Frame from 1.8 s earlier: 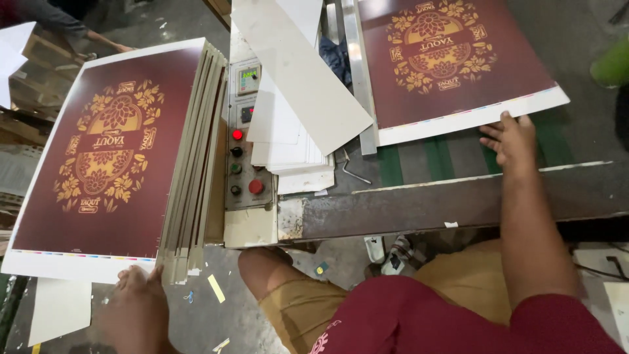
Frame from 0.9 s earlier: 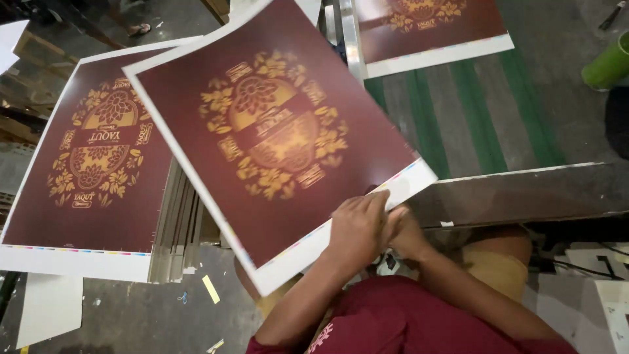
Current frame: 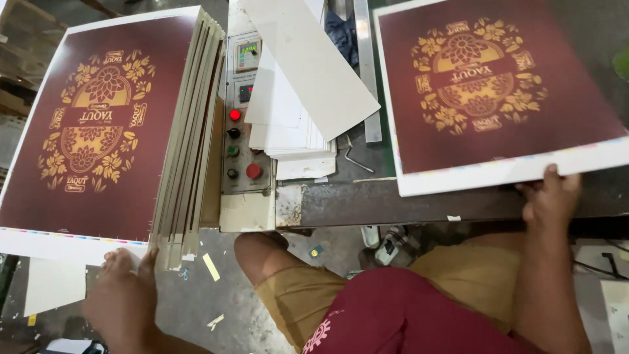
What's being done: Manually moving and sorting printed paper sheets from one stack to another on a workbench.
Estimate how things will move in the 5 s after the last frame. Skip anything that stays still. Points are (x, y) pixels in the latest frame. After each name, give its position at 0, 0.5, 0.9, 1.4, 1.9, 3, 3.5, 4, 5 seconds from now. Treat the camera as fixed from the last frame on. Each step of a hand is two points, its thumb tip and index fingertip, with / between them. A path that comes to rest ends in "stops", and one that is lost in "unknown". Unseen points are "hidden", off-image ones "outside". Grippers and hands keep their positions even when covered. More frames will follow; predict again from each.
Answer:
maroon and gold printed sheet: (472, 77) (436, 1) (436, 1) (436, 1) hidden hidden hidden hidden hidden
maroon and gold printed sheet: (96, 116) (87, 118) (155, 126) (277, 104) (445, 81) outside outside hidden hidden
maroon and gold printed sheet: hidden hidden (77, 112) (77, 112) (77, 112) (100, 126) (248, 112) (425, 77) (436, 19)
left hand: (152, 252)/(122, 258) (87, 267)/(89, 279) (272, 191)/(268, 191) (372, 202)/(358, 180) (146, 225)/(105, 230) (176, 213)/(175, 212) (374, 198)/(363, 175) (150, 214)/(133, 216) (79, 261)/(80, 277)
right hand: (550, 164)/(557, 151) (503, 113)/(508, 105) (385, 176)/(383, 160) (396, 183)/(391, 177) (536, 172)/(544, 159) (444, 144)/(446, 133) (374, 200)/(367, 192) (513, 167)/(518, 157) (503, 105)/(506, 99)

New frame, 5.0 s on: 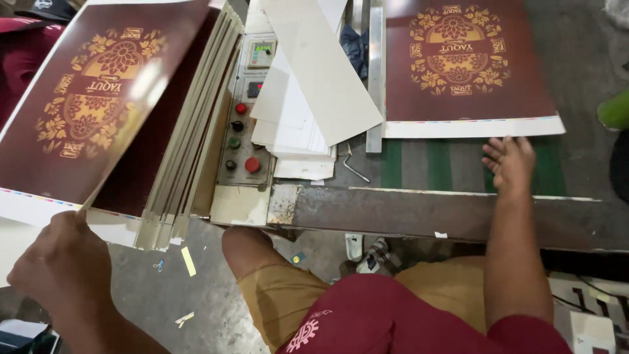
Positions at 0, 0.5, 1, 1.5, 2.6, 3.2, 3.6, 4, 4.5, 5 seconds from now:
maroon and gold printed sheet: (457, 49) outside outside hidden hidden hidden hidden hidden hidden hidden
maroon and gold printed sheet: (101, 88) (181, 105) (305, 95) (460, 90) (411, 7) (411, 7) hidden hidden hidden hidden
maroon and gold printed sheet: hidden (99, 73) (99, 73) (99, 73) (83, 71) (257, 92) (436, 87) (472, 90) (452, 51) outside
maroon and gold printed sheet: hidden hidden hidden hidden hidden (96, 80) (96, 80) (96, 80) (107, 92) (131, 79)
left hand: (81, 227)/(78, 244) (320, 169)/(314, 170) (337, 199)/(328, 178) (135, 204)/(94, 205) (87, 194)/(87, 209) (382, 195)/(368, 186) (158, 175)/(138, 166) (140, 197)/(115, 201) (137, 198)/(122, 222) (199, 162)/(207, 162)
right hand: (507, 139)/(511, 133) (353, 208)/(347, 189) (414, 188)/(414, 179) (536, 191)/(541, 182) (462, 162)/(465, 151) (351, 217)/(350, 194) (501, 194)/(507, 186) (528, 189)/(534, 181) (498, 132)/(497, 130) (397, 167)/(394, 156)

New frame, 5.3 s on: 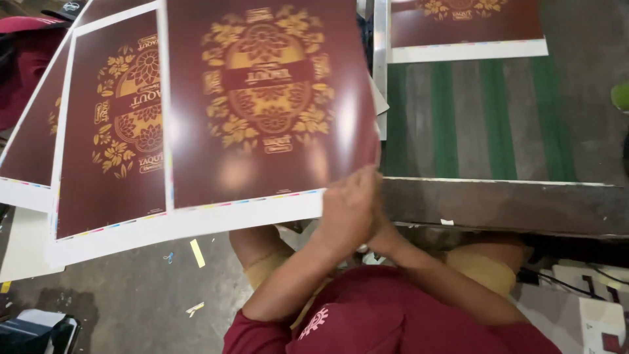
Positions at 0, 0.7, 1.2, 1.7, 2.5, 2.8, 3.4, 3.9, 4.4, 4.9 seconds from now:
maroon and gold printed sheet: (267, 77) (485, 102) (467, 55) outside outside outside hidden hidden hidden hidden
maroon and gold printed sheet: (136, 106) (167, 96) (154, 105) (145, 108) (233, 71) (375, 70) (487, 79) (483, 20) (450, 1) (450, 1)
maroon and gold printed sheet: hidden hidden hidden (221, 162) (221, 162) (221, 162) (216, 73) (218, 84) (358, 81) (456, 116)
maroon and gold printed sheet: hidden hidden hidden hidden (98, 138) (98, 138) (98, 138) (98, 138) (98, 138) (155, 84)
left hand: (370, 186)/(370, 174) (236, 230)/(199, 191) (199, 212)/(192, 204) (168, 203)/(159, 208) (363, 207)/(359, 190) (363, 219)/(350, 192) (240, 191)/(242, 172) (223, 202)/(228, 177) (366, 209)/(381, 183) (243, 208)/(212, 173)
right hand: (347, 225)/(350, 196) (567, 221)/(574, 208) (537, 137)/(539, 131) (489, 169)/(497, 158) (378, 190)/(369, 182) (463, 175)/(467, 161) (552, 175)/(553, 167) (528, 112)/(523, 111) (424, 182)/(419, 176) (543, 215)/(554, 204)

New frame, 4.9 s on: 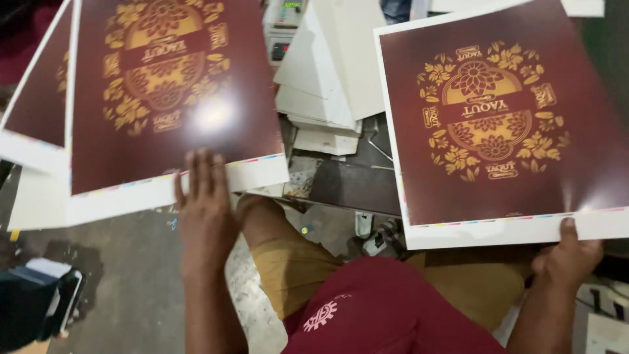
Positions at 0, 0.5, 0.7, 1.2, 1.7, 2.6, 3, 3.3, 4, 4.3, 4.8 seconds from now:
maroon and gold printed sheet: (486, 110) (530, 85) (519, 55) (515, 8) (515, 8) hidden hidden hidden hidden hidden hidden
maroon and gold printed sheet: (162, 54) (166, 73) (164, 64) (201, 94) (360, 118) (468, 95) (495, 70) (618, 65) (618, 65) (618, 65) hidden
maroon and gold printed sheet: (44, 88) (44, 88) (44, 88) (44, 88) (44, 88) (44, 88) (111, 66) (126, 78) (319, 119) (437, 102) (501, 122)
left hand: (253, 197)/(223, 159) (206, 185)/(208, 176) (205, 189)/(207, 178) (279, 207)/(275, 190) (305, 216)/(306, 203) (138, 200)/(121, 202) (123, 209)/(124, 227) (154, 212)/(154, 230) (368, 227)/(365, 210) (170, 177)/(148, 164) (152, 183)/(127, 173)
right hand: (564, 221)/(577, 211) (580, 189)/(596, 181) (563, 149)/(570, 142) (456, 171)/(456, 159) (436, 206)/(438, 197) (552, 209)/(562, 200) (554, 155)/(552, 152) (519, 183)/(530, 173) (390, 213)/(387, 207) (488, 214)/(491, 206) (545, 224)/(551, 215)

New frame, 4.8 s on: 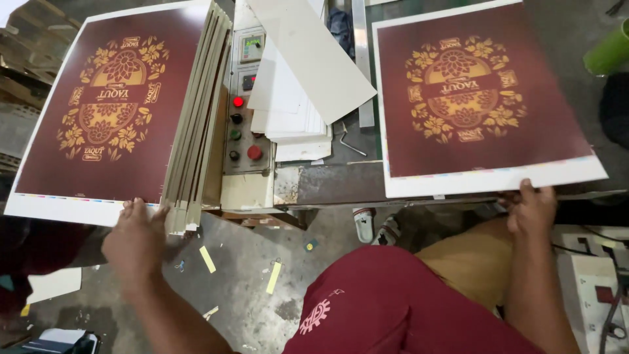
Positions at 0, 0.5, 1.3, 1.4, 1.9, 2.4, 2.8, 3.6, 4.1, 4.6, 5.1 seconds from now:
maroon and gold printed sheet: (462, 88) (456, 34) (387, 17) (387, 17) hidden hidden hidden hidden hidden hidden hidden
maroon and gold printed sheet: (108, 95) (112, 96) (306, 89) (357, 81) (446, 95) (446, 60) (438, 14) (438, 14) hidden hidden hidden
maroon and gold printed sheet: hidden hidden (85, 97) (85, 97) (85, 97) (112, 95) (112, 104) (356, 86) (463, 102) (452, 58) (455, 10)
maroon and gold printed sheet: hidden hidden hidden hidden hidden hidden (31, 155) (31, 155) (100, 94) (122, 105) (246, 126)
left hand: (160, 204)/(135, 200) (116, 206)/(116, 224) (374, 194)/(360, 170) (296, 177)/(290, 163) (147, 220)/(118, 230) (96, 210)/(93, 230) (154, 204)/(157, 207) (222, 173)/(225, 173) (136, 213)/(116, 214) (136, 181)/(137, 207) (347, 186)/(338, 191)
right hand: (525, 177)/(528, 168) (503, 108)/(501, 106) (413, 187)/(414, 178) (447, 180)/(451, 170) (522, 188)/(529, 174) (501, 131)/(502, 129) (468, 145)/(475, 137) (454, 178)/(456, 167) (540, 201)/(545, 189) (511, 135)/(511, 131) (395, 196)/(393, 176)

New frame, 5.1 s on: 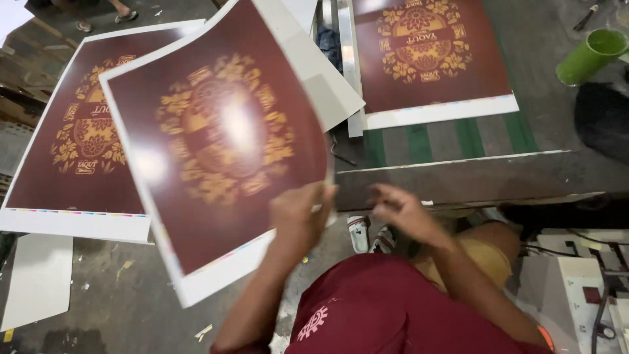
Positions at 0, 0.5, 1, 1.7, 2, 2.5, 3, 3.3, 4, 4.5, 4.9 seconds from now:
maroon and gold printed sheet: (224, 128) (339, 99) (420, 109) (430, 84) (417, 64) (410, 5) (410, 5) (410, 5) hidden hidden hidden
maroon and gold printed sheet: (93, 116) (93, 116) (93, 116) (109, 108) (95, 115) (88, 129) (136, 108) (214, 106) (454, 88) (432, 69) (419, 23)
maroon and gold printed sheet: hidden hidden hidden hidden hidden (6, 150) (6, 150) (6, 150) (6, 150) (120, 75) (104, 69)
long off-white cardboard strip: (316, 69) (316, 69) (316, 69) (316, 69) (316, 69) (316, 69) (273, 58) (264, 30) stops
left hand: (331, 191)/(322, 196) (282, 176)/(278, 161) (144, 224)/(110, 230) (95, 216)/(92, 233) (90, 221)/(91, 238) (124, 204)/(126, 215) (199, 189)/(198, 194) (332, 179)/(329, 171) (164, 204)/(113, 209) (148, 228)/(133, 238) (134, 236)/(132, 246)
right hand: (381, 203)/(380, 184) (438, 188)/(440, 178) (514, 199)/(516, 189) (507, 158)/(510, 148) (485, 127)/(487, 120) (439, 123)/(443, 115) (307, 129)/(314, 106) (332, 214)/(326, 198) (520, 170)/(525, 161) (485, 140)/(494, 133) (466, 79)/(463, 79)

